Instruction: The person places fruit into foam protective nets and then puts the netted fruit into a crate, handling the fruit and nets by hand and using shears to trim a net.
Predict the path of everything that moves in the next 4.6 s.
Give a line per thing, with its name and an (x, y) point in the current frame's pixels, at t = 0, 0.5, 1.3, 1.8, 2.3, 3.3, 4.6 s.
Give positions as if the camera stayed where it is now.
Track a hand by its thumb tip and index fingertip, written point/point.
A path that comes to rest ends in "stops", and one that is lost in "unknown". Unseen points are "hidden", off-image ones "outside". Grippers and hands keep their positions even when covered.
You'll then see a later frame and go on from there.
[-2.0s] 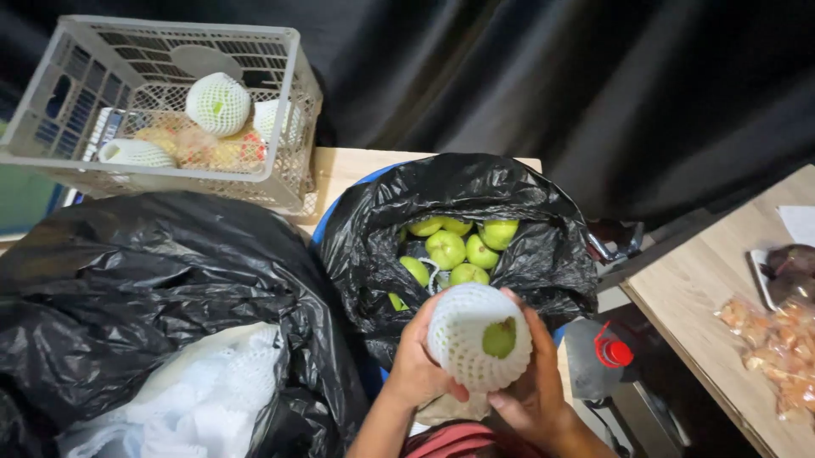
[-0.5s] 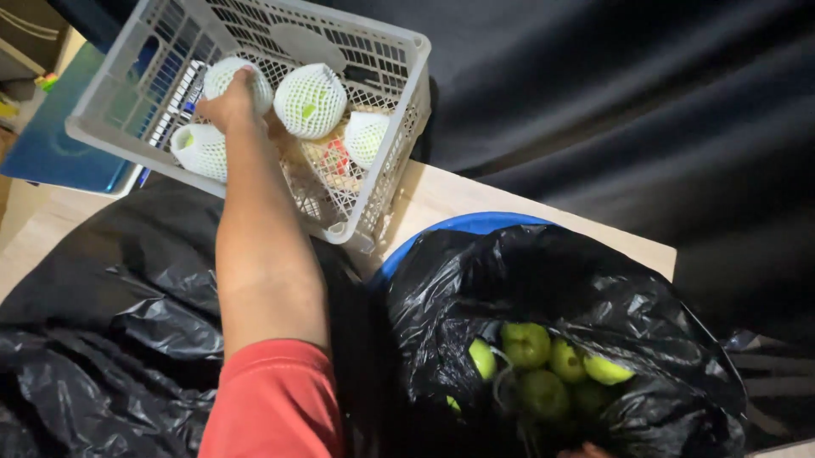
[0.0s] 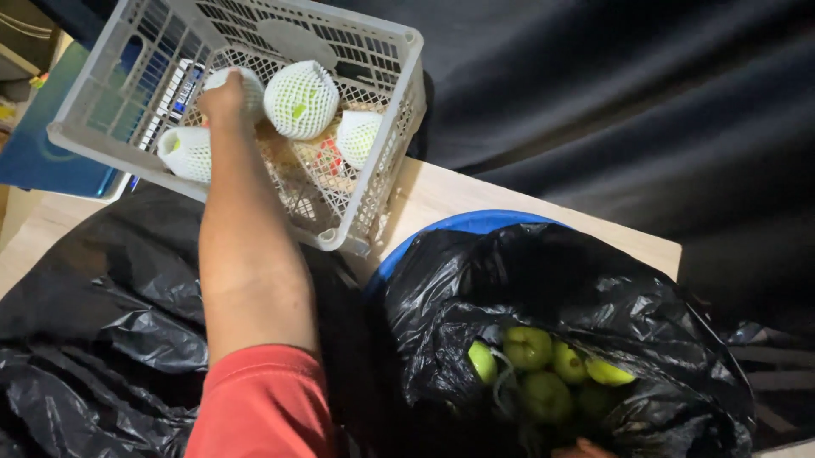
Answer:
large bare green guava: (609, 370) (609, 370) (609, 370) (609, 370) (609, 370) (615, 431) outside
left hand: (236, 74)/(214, 102) outside/(179, 8) outside outside (550, 452)/(545, 443) outside/(587, 373) outside

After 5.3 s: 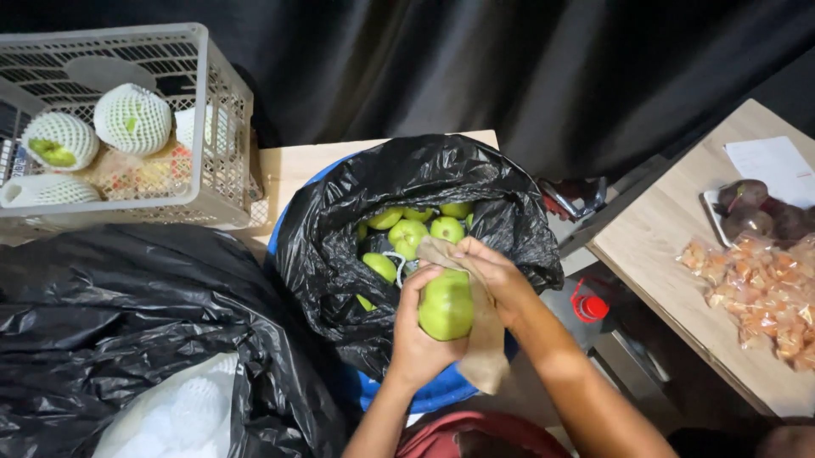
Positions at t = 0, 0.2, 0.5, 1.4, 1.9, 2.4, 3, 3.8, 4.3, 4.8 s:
large bare green guava: (447, 304) (444, 297) (440, 284) (419, 292) (430, 326) (431, 311) (418, 268) (412, 260) stops
brown wiping cloth: (479, 321) (468, 311) (467, 311) (444, 315) (462, 300) (457, 350) (458, 357) stops
left hand: (471, 331)/(438, 274) (454, 327)/(425, 266) (439, 298)/(406, 257) (436, 301)/(414, 269) (400, 330)/(431, 295) (457, 333)/(410, 286) (444, 281)/(398, 244) (228, 418)/(175, 396) outside unknown
right hand: (458, 257)/(460, 258) (438, 328)/(425, 253) (481, 254)/(462, 245) (448, 279)/(443, 269) (468, 285)/(474, 300) (475, 386)/(463, 346) (485, 381)/(477, 360) (493, 391)/(480, 358) (495, 384)/(481, 361) (495, 349)/(491, 352)

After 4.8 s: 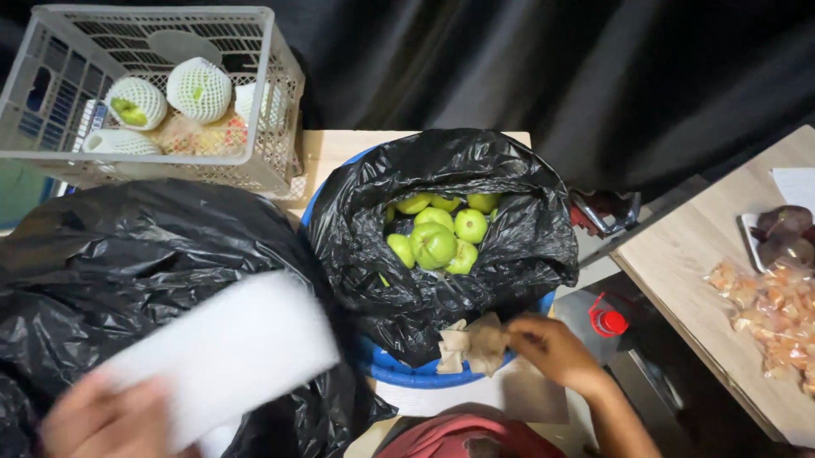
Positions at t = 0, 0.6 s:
right hand: (504, 339)/(500, 343) (445, 332)/(444, 292)

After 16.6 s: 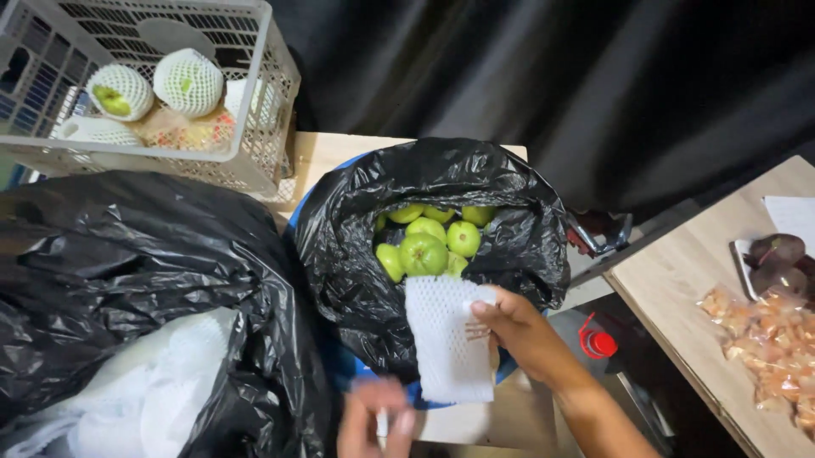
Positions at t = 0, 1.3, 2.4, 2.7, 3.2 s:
white foam net with price label: (450, 338) (416, 292) (428, 320) (421, 322) (413, 324)
right hand: (473, 304)/(461, 306) (465, 300)/(474, 296) (471, 331)/(486, 332) (469, 334)/(483, 336) (462, 335)/(474, 335)

